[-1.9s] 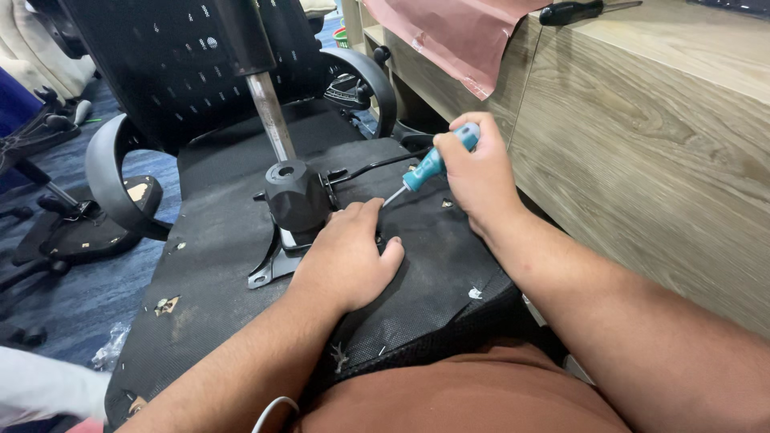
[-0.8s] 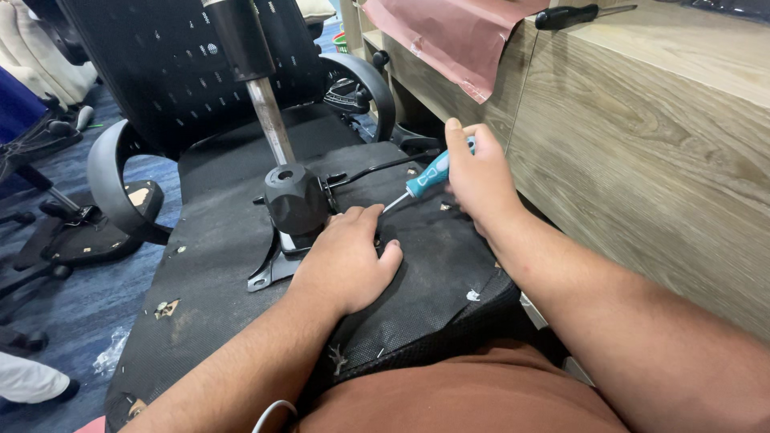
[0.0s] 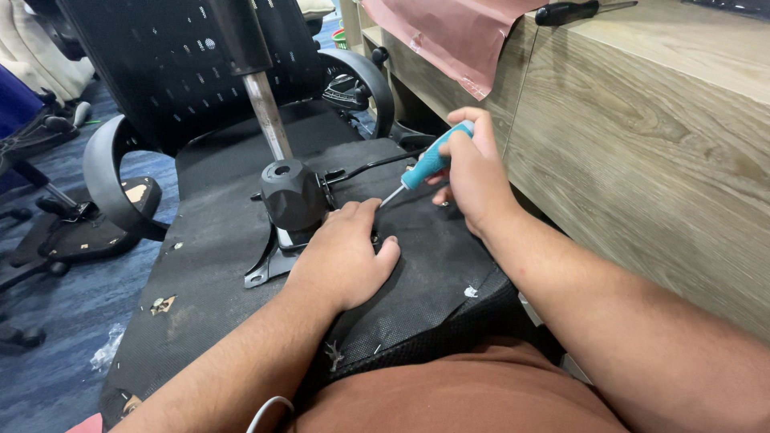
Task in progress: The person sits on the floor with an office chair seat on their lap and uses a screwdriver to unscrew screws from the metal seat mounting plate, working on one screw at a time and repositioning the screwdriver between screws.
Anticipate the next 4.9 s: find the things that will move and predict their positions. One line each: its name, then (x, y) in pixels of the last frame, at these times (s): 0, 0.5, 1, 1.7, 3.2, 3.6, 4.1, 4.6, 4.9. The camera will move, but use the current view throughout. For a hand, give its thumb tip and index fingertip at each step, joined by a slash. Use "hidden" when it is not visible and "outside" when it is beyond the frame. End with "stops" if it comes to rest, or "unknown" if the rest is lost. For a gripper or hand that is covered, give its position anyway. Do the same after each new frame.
right hand: (450, 140)/(452, 120) (457, 144)/(455, 123) (456, 145)/(453, 128) (439, 122)/(449, 125) (449, 127)/(446, 121) (437, 112)/(447, 122) (433, 138)/(455, 108) (455, 139)/(455, 115) (436, 118)/(444, 121)

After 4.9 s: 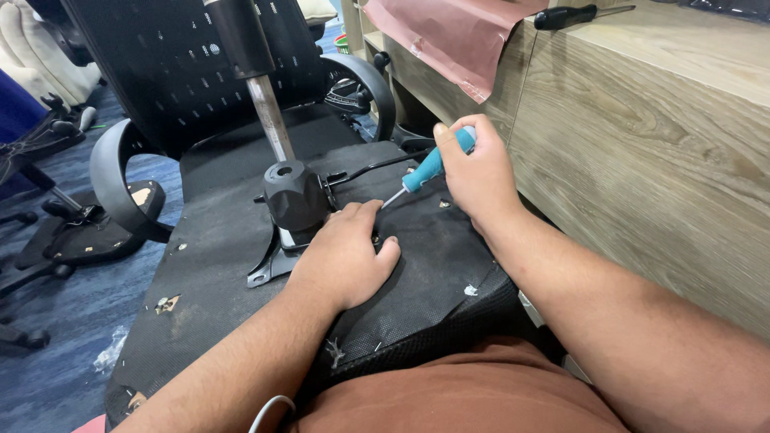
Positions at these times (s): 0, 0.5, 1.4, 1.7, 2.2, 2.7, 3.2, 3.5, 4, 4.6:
right hand: (437, 121)/(444, 124) (441, 125)/(444, 128) (458, 135)/(456, 117) (442, 130)/(449, 136) (450, 133)/(449, 128) (455, 139)/(453, 129) (457, 141)/(450, 134) (453, 137)/(449, 127) (460, 141)/(456, 123) (448, 127)/(448, 137)

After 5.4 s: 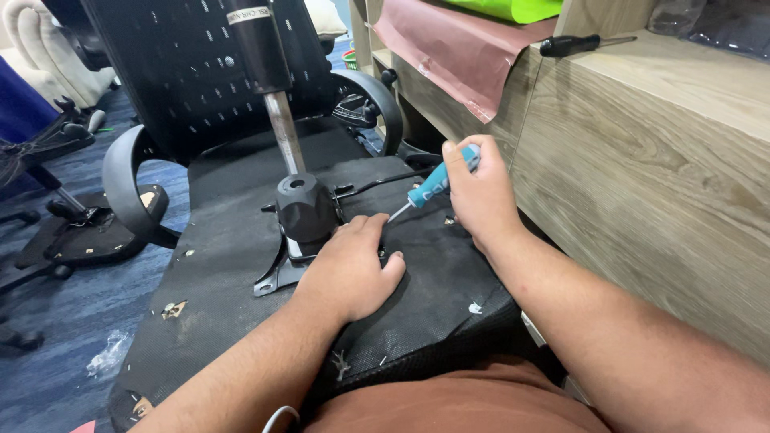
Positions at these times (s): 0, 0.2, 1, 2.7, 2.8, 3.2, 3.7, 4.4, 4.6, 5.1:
teal-handled screwdriver: (431, 185) (432, 187) (421, 167) (415, 175) (416, 178) (419, 178) (418, 176) (403, 167) stops
left hand: (399, 258)/(381, 216) (399, 260)/(381, 217) (476, 256)/(460, 184) unknown
right hand: (448, 146)/(454, 154) (458, 158)/(456, 146) (427, 134)/(436, 127) (418, 139)/(434, 136) (420, 141)/(435, 137) (423, 143)/(440, 136) (423, 136)/(432, 138) (402, 137)/(413, 116) (418, 130)/(412, 119) (406, 132)/(414, 119)

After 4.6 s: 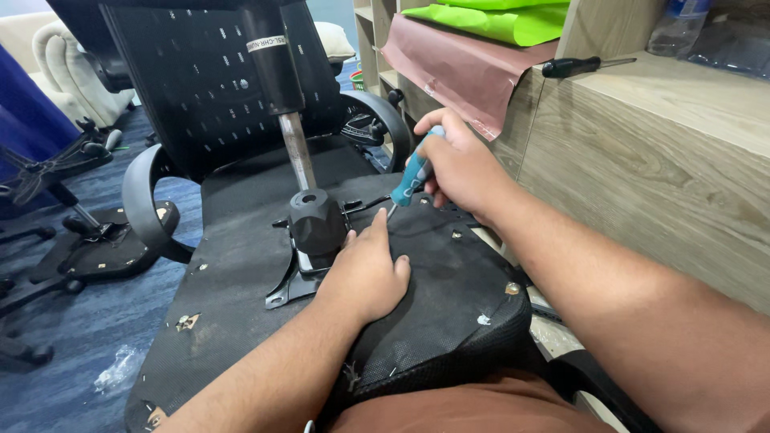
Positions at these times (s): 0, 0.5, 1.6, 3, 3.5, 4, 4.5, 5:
left hand: (402, 262)/(375, 209) (405, 262)/(382, 216) (406, 266)/(380, 224) stops
right hand: (425, 147)/(419, 136) (414, 148)/(421, 136) (418, 153)/(415, 134) (411, 142)/(413, 137) (418, 148)/(411, 137) (422, 143)/(418, 142) (407, 138)/(420, 142) (418, 155)/(414, 134)

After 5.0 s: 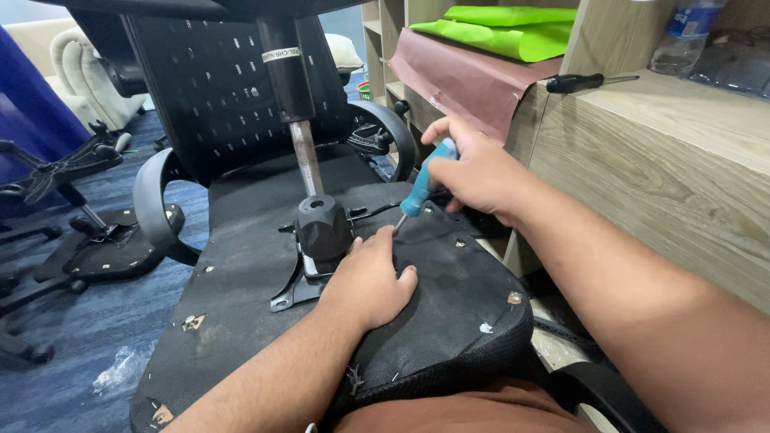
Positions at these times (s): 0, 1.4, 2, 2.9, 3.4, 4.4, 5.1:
right hand: (427, 165)/(423, 145) (423, 168)/(427, 156) (426, 160)/(435, 167) (430, 172)/(433, 159) (433, 174)/(428, 160) (422, 157)/(430, 156) (436, 165)/(428, 149)

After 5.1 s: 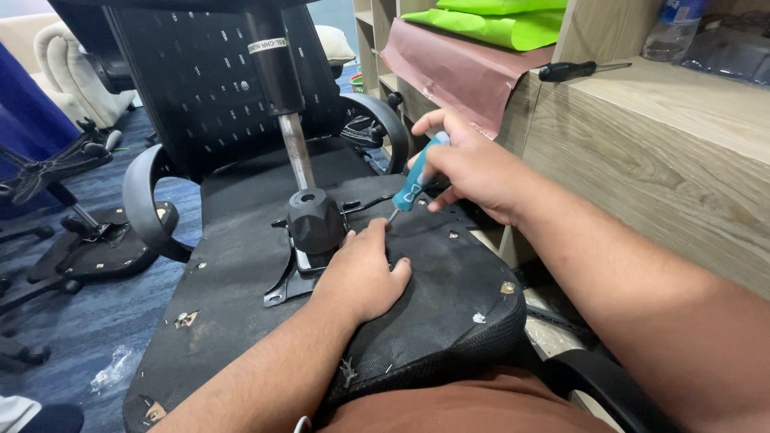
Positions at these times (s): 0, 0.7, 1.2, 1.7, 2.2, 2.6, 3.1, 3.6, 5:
right hand: (426, 153)/(418, 137) (425, 162)/(420, 136) (429, 156)/(423, 140) (421, 149)/(431, 148) (414, 143)/(426, 154) (413, 143)/(423, 149) (414, 141)/(427, 155) (422, 150)/(424, 151) (418, 166)/(415, 132)

